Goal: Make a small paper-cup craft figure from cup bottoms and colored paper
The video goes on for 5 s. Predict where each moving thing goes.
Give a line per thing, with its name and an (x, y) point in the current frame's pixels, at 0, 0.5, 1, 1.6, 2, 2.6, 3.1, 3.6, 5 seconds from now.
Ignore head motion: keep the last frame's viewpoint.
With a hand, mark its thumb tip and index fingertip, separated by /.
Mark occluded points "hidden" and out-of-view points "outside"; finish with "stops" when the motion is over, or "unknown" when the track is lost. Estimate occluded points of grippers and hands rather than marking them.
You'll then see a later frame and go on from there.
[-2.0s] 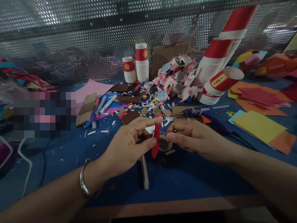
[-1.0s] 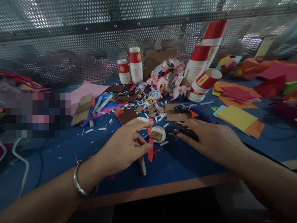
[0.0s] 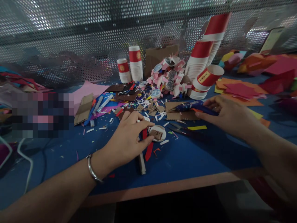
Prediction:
small brown cardboard piece: (156, 134) (158, 134) (158, 138) (156, 131) (156, 133) (156, 133) (157, 132) (156, 132) (150, 124)
blue hot glue gun: (195, 107) (198, 102) (194, 109) (193, 112) (190, 113) (189, 114) (190, 114) (190, 114) (198, 107)
left hand: (153, 136)/(155, 125) (156, 137)/(158, 128) (156, 138)/(157, 134) (156, 133)/(155, 130) (158, 134)/(156, 130) (159, 135)/(157, 132) (160, 134)/(156, 131) (161, 134)/(156, 131) (150, 123)/(145, 122)
right hand: (195, 113)/(205, 107) (201, 114)/(212, 104) (198, 123)/(209, 109) (197, 128)/(210, 111) (196, 129)/(207, 113) (197, 128)/(205, 115) (198, 126)/(204, 115) (199, 126)/(205, 117) (201, 119)/(212, 111)

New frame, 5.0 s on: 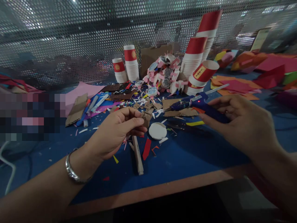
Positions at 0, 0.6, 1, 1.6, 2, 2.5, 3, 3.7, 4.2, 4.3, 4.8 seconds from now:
red paper strip: (142, 136) (142, 136) (141, 127) (145, 120) (148, 114) (147, 116) (147, 116) (147, 116) (145, 111) stops
small brown cardboard piece: (146, 120) (136, 110) (130, 108) (132, 111) (139, 118) (142, 121) (143, 123) (143, 124) hidden hidden hidden
blue hot glue gun: (196, 102) (184, 109) (191, 108) stops
left hand: (147, 119)/(141, 119) (136, 110)/(130, 109) (131, 108)/(125, 107) (134, 111)/(128, 109) (143, 121)/(144, 116) (150, 123)/(145, 122) (150, 122)/(146, 125) (150, 122)/(145, 124) (149, 119)/(143, 121) (148, 118)/(141, 118) (146, 119)/(140, 118)
right hand: (199, 114)/(210, 106) (180, 121)/(181, 117) (142, 131)/(143, 124) (150, 131)/(146, 131) (148, 115)/(151, 113) (148, 116)/(150, 114) (148, 118)/(150, 115) (148, 118)/(150, 116) (146, 119)/(148, 118) stops

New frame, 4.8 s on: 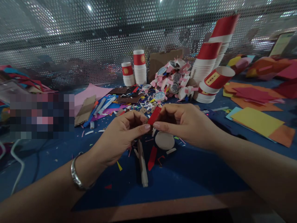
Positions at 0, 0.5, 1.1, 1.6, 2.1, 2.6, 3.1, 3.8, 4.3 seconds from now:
red paper strip: (154, 116) (151, 113) (145, 125) (139, 120) (137, 123) (139, 127) (141, 128) stops
small brown cardboard piece: hidden hidden (149, 124) (147, 127) (149, 128) (152, 130) stops
blue hot glue gun: (203, 116) (203, 116) (203, 116) (198, 117) (197, 113) (196, 108) (190, 111) stops
left hand: (154, 126)/(147, 124) (155, 127)/(154, 123) (153, 134)/(150, 124) (156, 136)/(150, 124) (158, 136)/(150, 123) (158, 137)/(152, 126) (161, 141)/(153, 128) stops
right hand: (154, 127)/(156, 126) (152, 126)/(156, 124) (151, 129)/(154, 127) (194, 124)/(199, 118) unknown

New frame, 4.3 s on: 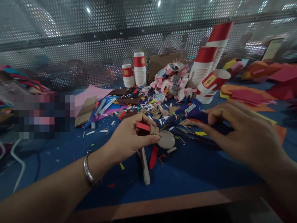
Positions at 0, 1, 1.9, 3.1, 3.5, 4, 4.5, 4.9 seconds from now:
red paper strip: (143, 127) (134, 120) (132, 118) (133, 122) (134, 124) (137, 127) (139, 130) (143, 136)
red paper strip: (154, 157) (154, 157) (154, 159) (166, 107) (167, 105) (164, 109) (161, 112) (160, 113)
small brown cardboard piece: (155, 131) (148, 121) (145, 118) (146, 120) (147, 120) (149, 121) (150, 123) (153, 125)
blue hot glue gun: (189, 111) (202, 114) stops
left hand: (164, 138)/(155, 127) (156, 127)/(147, 117) (153, 125)/(145, 115) (155, 127)/(145, 115) (157, 126)/(145, 115) (155, 127)/(147, 117) (158, 129)/(149, 120) (150, 115)/(147, 113)
right hand: (201, 121)/(213, 126) (205, 119)/(215, 116) (154, 164)/(151, 164) (162, 107)/(166, 108) (161, 108)/(167, 108) (160, 106)/(162, 111) (156, 109)/(162, 116) (155, 112)/(162, 116)

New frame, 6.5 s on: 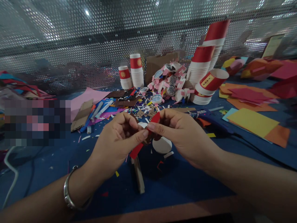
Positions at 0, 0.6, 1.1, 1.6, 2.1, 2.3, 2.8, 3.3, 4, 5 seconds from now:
red paper strip: (136, 151) (144, 137) (150, 126) (133, 110) (135, 113) (140, 109) (141, 109) (142, 107) (138, 116) (112, 109)
red paper strip: (154, 121) (151, 120) (162, 133) (156, 139) (157, 137) (160, 131) (161, 128) (163, 127) (159, 135) (137, 112)
small brown cardboard piece: (148, 137) hidden hidden (144, 123) (144, 124) (150, 119) (152, 118) (152, 116) (149, 125) (126, 111)
white paper cup bottom: (162, 144) (162, 144) (162, 144) (162, 144) (162, 144) (162, 144) (164, 142) (152, 128) (144, 127) (124, 109)
left hand: (151, 131)/(137, 128) (147, 129)/(137, 123) (139, 128)/(143, 125) (137, 127)/(142, 123) (136, 122)/(137, 120) (143, 134)/(145, 124) (155, 152)/(163, 152) (140, 134)/(150, 137) (146, 126)/(129, 117) (127, 113)/(116, 103)
right hand: (145, 123)/(154, 126) (152, 115)/(155, 123) (157, 106)/(155, 120) (144, 124)/(152, 133) (148, 122)/(152, 132) (152, 117)/(157, 126) (154, 117)/(160, 125) (156, 115)/(160, 124) (153, 127)/(157, 132) (156, 135)/(150, 136)

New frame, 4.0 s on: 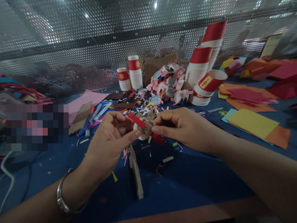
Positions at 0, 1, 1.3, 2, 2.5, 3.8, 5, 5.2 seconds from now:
red paper strip: (136, 120) (110, 112) (110, 113) (110, 113) (110, 113) (111, 113) (116, 115) (117, 115)
red paper strip: (157, 138) (135, 115) (135, 116) (135, 117) (135, 117) (136, 118) (139, 121) (139, 121)
small brown cardboard piece: (147, 128) (124, 114) (124, 114) (125, 114) (124, 115) (126, 115) (129, 118) (130, 118)
white paper cup bottom: (142, 131) (121, 113) (121, 114) (121, 114) (120, 115) (122, 116) (125, 118) (125, 118)
white paper cup bottom: hidden (142, 131) (144, 133) (141, 133) (146, 141) (152, 145) (144, 151) (143, 150)
left hand: (144, 130)/(127, 120) (125, 116)/(114, 106) (125, 115)/(114, 106) (124, 117)/(113, 108) (123, 116)/(114, 108) (124, 116)/(116, 110) (129, 118)/(128, 115) (130, 118)/(129, 115)
right hand: (151, 130)/(156, 135) (155, 138)/(149, 139) (155, 140)/(151, 142) (153, 136)/(149, 139) (155, 138)/(155, 136) (158, 136)/(158, 135) (143, 161)/(148, 144) (147, 158)/(147, 145)

